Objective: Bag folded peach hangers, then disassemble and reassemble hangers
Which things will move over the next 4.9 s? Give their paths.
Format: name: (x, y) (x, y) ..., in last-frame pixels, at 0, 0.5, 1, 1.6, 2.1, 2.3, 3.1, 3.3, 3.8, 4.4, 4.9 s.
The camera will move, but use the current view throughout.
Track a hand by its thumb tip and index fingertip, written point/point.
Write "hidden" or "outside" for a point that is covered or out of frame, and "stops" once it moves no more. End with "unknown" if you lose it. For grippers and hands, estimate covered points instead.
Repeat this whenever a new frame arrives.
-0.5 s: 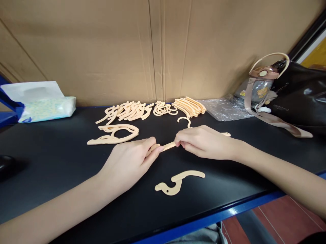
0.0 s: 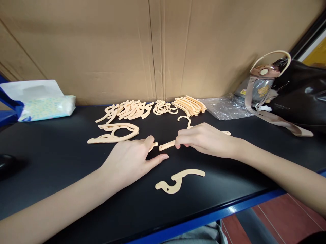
peach folding hanger: (186, 130) (182, 139) (185, 138) (185, 138) (185, 139) (186, 138) (185, 140) stops
left hand: (165, 154)/(146, 154) (164, 153)/(147, 152) (163, 150)/(147, 154) (161, 148)/(146, 154) (159, 149)/(146, 156) (159, 150)/(146, 158) (162, 151)/(146, 157) stops
right hand: (187, 139)/(180, 149) (175, 144)/(171, 141) (171, 147)/(173, 146) (171, 146)/(173, 146) (171, 147)/(174, 147) (172, 147)/(175, 147) (171, 150)/(174, 149) stops

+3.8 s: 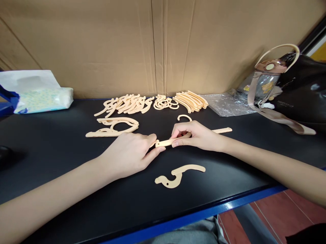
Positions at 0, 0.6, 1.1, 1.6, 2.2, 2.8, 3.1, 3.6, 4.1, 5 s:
peach folding hanger: (185, 136) (186, 136) (186, 136) (186, 136) (186, 135) (186, 135) (182, 133) (180, 139) (183, 153) (181, 148)
peach hanger end piece: (153, 144) (153, 144) (152, 144) (153, 144) (154, 152) (163, 131) (166, 137) hidden hidden hidden
left hand: (161, 147)/(146, 153) (162, 146)/(145, 153) (162, 146)/(145, 153) (161, 147)/(145, 155) (160, 150)/(154, 154) (158, 143)/(168, 148) (161, 142)/(170, 134) (161, 151)/(173, 148) (156, 147)/(166, 152) (164, 150)/(170, 136)
right hand: (171, 146)/(174, 145) (170, 146)/(175, 145) (170, 147)/(174, 145) (171, 146)/(174, 145) (176, 147)/(185, 142) (187, 144)/(182, 131) (178, 148)/(172, 127) (174, 153)/(170, 137) (182, 131)/(181, 142) (181, 134)/(173, 138)

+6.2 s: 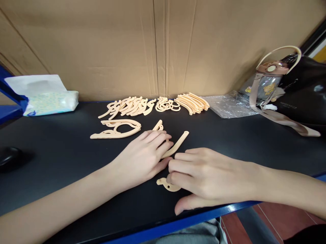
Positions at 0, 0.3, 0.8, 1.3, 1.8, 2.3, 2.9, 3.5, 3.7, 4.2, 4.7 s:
peach folding hanger: (171, 146) (170, 146) (156, 136) (160, 139) (162, 139) (162, 140) (161, 140) (163, 140) (163, 140) (180, 158) (170, 153)
peach hanger end piece: (172, 185) (198, 155) (202, 130) (209, 136) (205, 141) (202, 141) (204, 141) (211, 144) (211, 141) (204, 138) (200, 140)
left hand: (170, 154)/(172, 144) (166, 156)/(172, 156) (190, 152)/(182, 149) (188, 144)/(187, 145) (194, 147)/(196, 144) (196, 148)/(195, 146) (197, 147)/(198, 146) (196, 148)/(195, 150) (196, 150)/(196, 148) (194, 142)/(188, 138) (146, 152)/(172, 142)
right hand: (171, 202)/(179, 184) (198, 157)/(205, 161) (201, 135)/(206, 136) (201, 143)/(204, 145) (197, 145)/(211, 149) (200, 143)/(214, 149) (201, 143)/(216, 149) (201, 150)/(219, 152) (203, 152)/(209, 151) (213, 147)/(208, 150) (208, 156)/(195, 138)

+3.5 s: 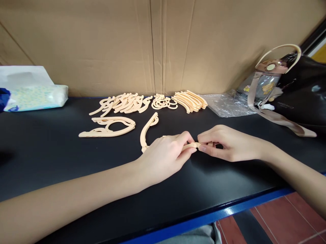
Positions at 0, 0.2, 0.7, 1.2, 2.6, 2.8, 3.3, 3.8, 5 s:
peach folding hanger: (157, 140) (157, 139) (175, 158) (165, 153) (166, 153) (167, 157) (157, 147) (159, 149) (110, 124)
peach hanger end piece: (208, 144) (208, 142) (201, 138) (197, 140) hidden hidden hidden hidden hidden
left hand: (193, 148)/(191, 151) (192, 150)/(192, 148) (190, 142)/(184, 137) (139, 153)/(167, 142) (157, 162)/(163, 135) (158, 170)/(165, 138) (159, 156)/(159, 130) (161, 159)/(161, 134) (105, 131)/(108, 115)
right hand: (198, 151)/(216, 153) (199, 153)/(206, 152) (210, 147)/(204, 151) (204, 157)/(192, 138) (194, 176)/(180, 154) (193, 175)/(178, 152) (151, 157)/(162, 157) (153, 156)/(163, 159) (169, 142)/(167, 130)

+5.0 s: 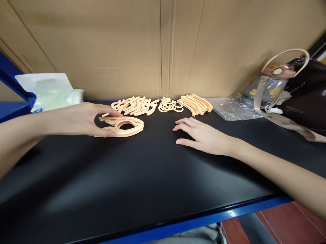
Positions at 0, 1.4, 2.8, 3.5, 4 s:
left hand: (118, 131)/(120, 117) (115, 132)/(122, 116) (142, 113)/(136, 111) unknown

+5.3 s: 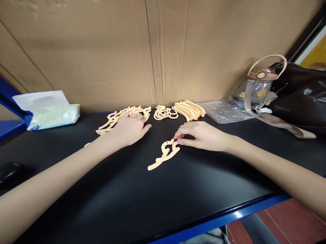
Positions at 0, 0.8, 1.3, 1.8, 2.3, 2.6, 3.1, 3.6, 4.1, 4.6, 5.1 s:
peach hanger hook: hidden hidden hidden (159, 109) (157, 104) (159, 101) (173, 141) stops
left hand: (149, 125)/(145, 123) (161, 165)/(173, 152) (159, 162)/(172, 152) (160, 161)/(172, 153) (151, 159)/(172, 152) (151, 158)/(170, 152) (156, 156)/(167, 144) (157, 157)/(167, 150) stops
right hand: (178, 141)/(176, 142) (174, 123)/(173, 124) (160, 112)/(163, 113) (160, 112)/(162, 114) (161, 109)/(161, 110) (163, 107)/(163, 109) (177, 144)/(174, 147) (161, 126)/(163, 125) (172, 110)/(170, 111) (199, 102)/(194, 104) (187, 107)/(189, 101)

